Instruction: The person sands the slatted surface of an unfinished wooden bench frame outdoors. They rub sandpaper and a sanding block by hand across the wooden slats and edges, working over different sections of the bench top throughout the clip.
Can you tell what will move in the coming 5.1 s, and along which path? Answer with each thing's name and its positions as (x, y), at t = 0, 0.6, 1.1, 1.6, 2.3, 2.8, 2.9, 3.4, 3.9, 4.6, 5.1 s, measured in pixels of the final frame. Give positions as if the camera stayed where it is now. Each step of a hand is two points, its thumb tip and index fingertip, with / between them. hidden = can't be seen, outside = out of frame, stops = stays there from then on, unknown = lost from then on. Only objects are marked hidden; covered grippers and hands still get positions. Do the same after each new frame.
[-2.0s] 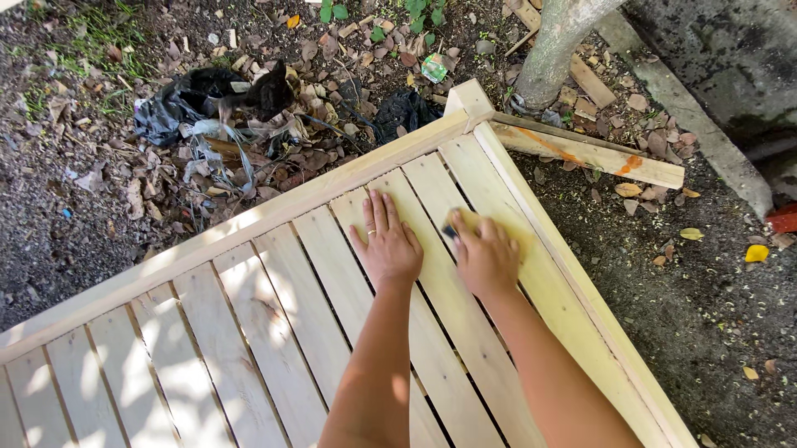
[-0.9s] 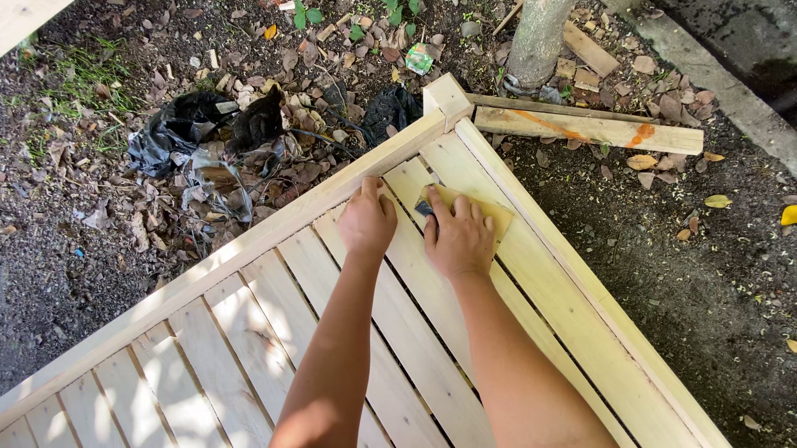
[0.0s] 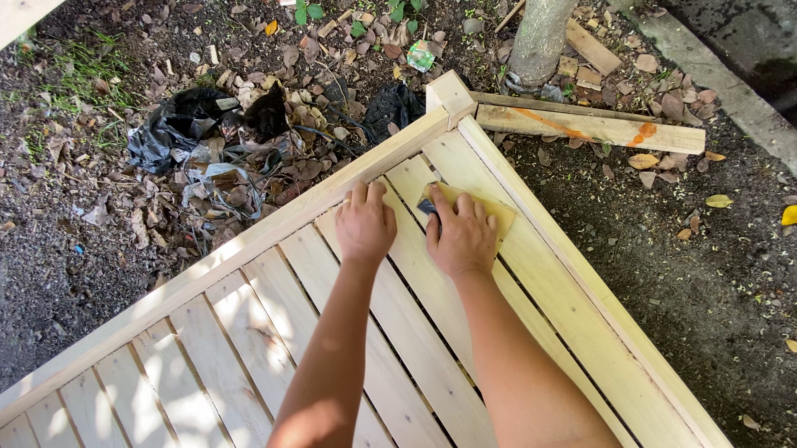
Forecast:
sandpaper sheet, black with tan backing: (467, 214) (439, 182) (414, 192) (409, 196) (418, 199) (464, 194) (460, 200) (480, 236) (513, 296) (412, 209) (462, 276)
left hand: (383, 204)/(383, 189) (393, 210)/(375, 184) (395, 211)/(375, 182) (395, 213)/(375, 183) (395, 212)/(376, 182) (394, 209)/(376, 185) (394, 211)/(376, 186) (392, 210)/(374, 185) (392, 210)/(375, 184) (362, 269)/(351, 243) (372, 265)/(361, 238)
right hand: (434, 218)/(432, 187) (437, 184)/(435, 174) (403, 164)/(416, 168) (397, 165)/(411, 171) (398, 168)/(409, 170) (443, 213)/(421, 192) (429, 228)/(412, 200) (458, 270)/(432, 241) (489, 327)/(470, 287) (386, 235)/(372, 206) (439, 304)/(432, 270)

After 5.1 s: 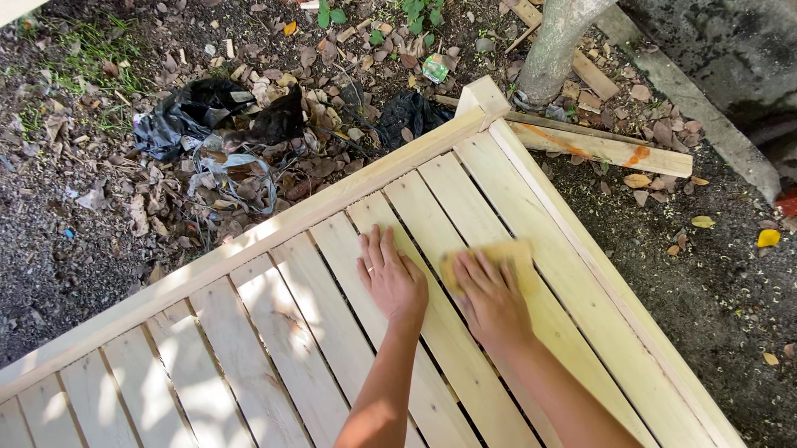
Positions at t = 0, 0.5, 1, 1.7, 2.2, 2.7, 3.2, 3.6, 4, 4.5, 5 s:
sandpaper sheet, black with tan backing: (488, 269) (529, 366) (456, 231) (482, 269) (435, 205) (452, 218) (496, 265) (496, 265) (448, 203) (509, 312) (526, 337)
left hand: (399, 255)/(388, 228) (455, 255)/(461, 220) (387, 249)/(356, 222) stops
right hand: (464, 296)/(458, 263) (500, 397)/(495, 349) (421, 255)/(416, 222) (453, 299)/(442, 262) (403, 228)/(398, 195) (418, 236)/(413, 206) (463, 284)/(453, 251) (468, 292)/(455, 254) (418, 222)/(410, 193) (482, 344)/(466, 307) (498, 371)/(476, 328)

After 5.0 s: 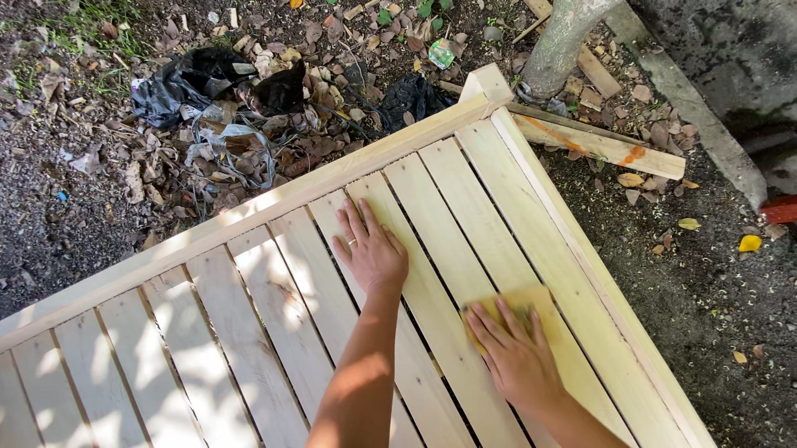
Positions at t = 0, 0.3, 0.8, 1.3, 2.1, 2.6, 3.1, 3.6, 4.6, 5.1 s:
sandpaper sheet, black with tan backing: (511, 320) (454, 228) (463, 249) (513, 318) (573, 395) (466, 164) (609, 332) (510, 180) (574, 276) (545, 234)
left hand: (383, 230)/(360, 200) (383, 228)/(363, 199) (382, 230)/(363, 200) (383, 232)/(363, 199) (417, 238)/(403, 201) (429, 231)/(414, 199) (472, 235)/(456, 199) stops
right hand: (482, 351)/(464, 308) (420, 252)/(413, 222) (435, 275)/(419, 249) (481, 342)/(470, 303) (534, 419)/(526, 380) (432, 178)/(431, 147) (571, 338)/(579, 301) (482, 189)/(483, 159) (537, 276)/(545, 241) (512, 238)/(508, 205)

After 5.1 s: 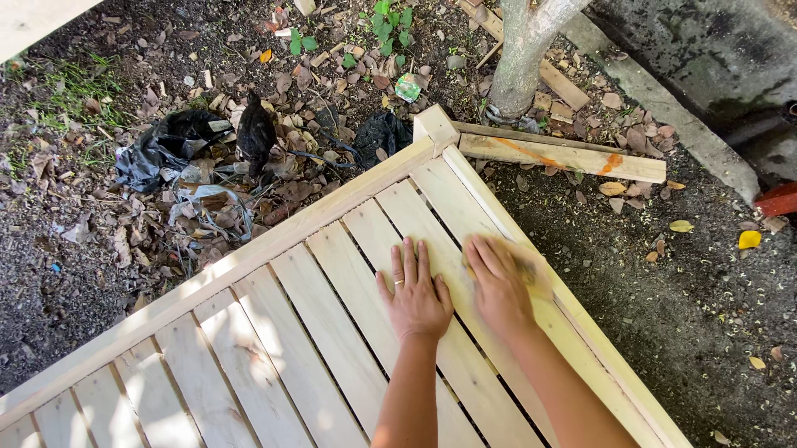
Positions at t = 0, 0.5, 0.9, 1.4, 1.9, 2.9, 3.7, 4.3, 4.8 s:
sandpaper sheet, black with tan backing: (509, 268) (466, 213) (453, 198) (473, 221) (525, 292) (483, 317) (464, 265) (465, 259) (449, 268)
left hand: (437, 278)/(419, 242) (437, 277)/(419, 242) (437, 278)/(419, 242) (438, 278)/(420, 242) (438, 277)/(420, 241) (465, 262)/(492, 286) (486, 289)/(496, 256) (501, 284)/(500, 251) (483, 282)/(479, 251)
right hand: (478, 274)/(469, 242) (434, 229)/(423, 199) (422, 209)/(414, 181) (441, 228)/(442, 195) (489, 303)/(485, 265) (512, 289)/(496, 277) (534, 227)/(526, 245) (530, 232)/(522, 251) (532, 233)/(526, 244)

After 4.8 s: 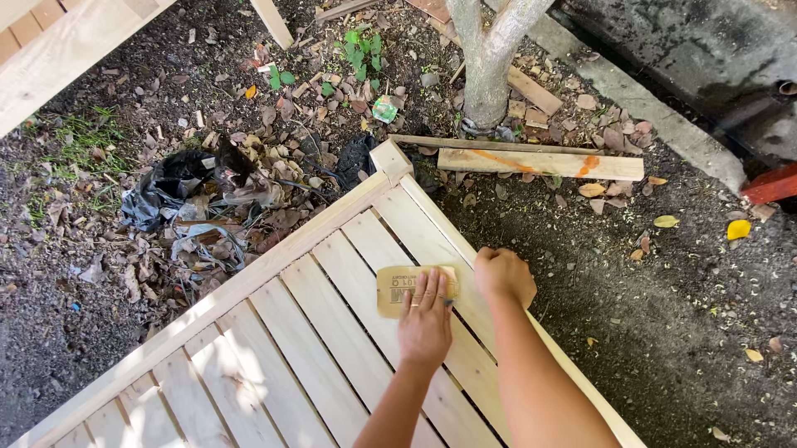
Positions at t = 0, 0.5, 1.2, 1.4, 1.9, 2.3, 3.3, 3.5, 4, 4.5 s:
sandpaper sheet, black with tan backing: (416, 290) (399, 272) (388, 250) (385, 220) (383, 221) (390, 220) (397, 228) (406, 256) (392, 238) (398, 255)
left hand: (448, 301)/(443, 271) (431, 280)/(421, 250) (419, 256)/(411, 227) (417, 224)/(409, 197) (414, 221)/(406, 196) (423, 229)/(416, 204) (431, 238)/(422, 210) (438, 275)/(431, 243) (423, 249)/(415, 218) (423, 262)/(416, 229)
right hand: (492, 251)/(491, 260) (495, 252)/(491, 265) (495, 253)/(491, 267) (495, 253)/(494, 266) (495, 251)/(492, 264) (495, 251)/(494, 263) (485, 240)/(513, 219) (484, 241)/(508, 223) stops

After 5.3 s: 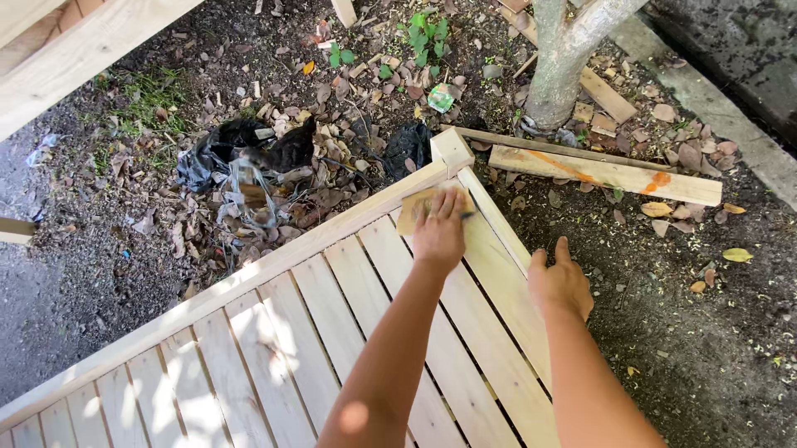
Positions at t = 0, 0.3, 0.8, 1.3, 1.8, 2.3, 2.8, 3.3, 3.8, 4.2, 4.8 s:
sandpaper sheet, black with tan backing: (433, 208) (445, 259) (437, 264) (429, 261) (430, 231) (467, 328) (385, 372) outside outside outside (356, 302)
left hand: (460, 225)/(458, 197) (470, 281)/(471, 246) (462, 280)/(461, 246) (458, 271)/(451, 239) (458, 242)/(453, 208) (476, 342)/(467, 341) (326, 330)/(355, 334) outside outside outside/(194, 447) (286, 370)/(287, 355)
right hand: (542, 252)/(565, 238) (541, 253)/(566, 239) (541, 253)/(565, 241) (543, 252)/(565, 242) (542, 251)/(566, 238) (538, 258)/(561, 232) (401, 366)/(401, 352) outside outside outside/(252, 435) (357, 303)/(357, 300)

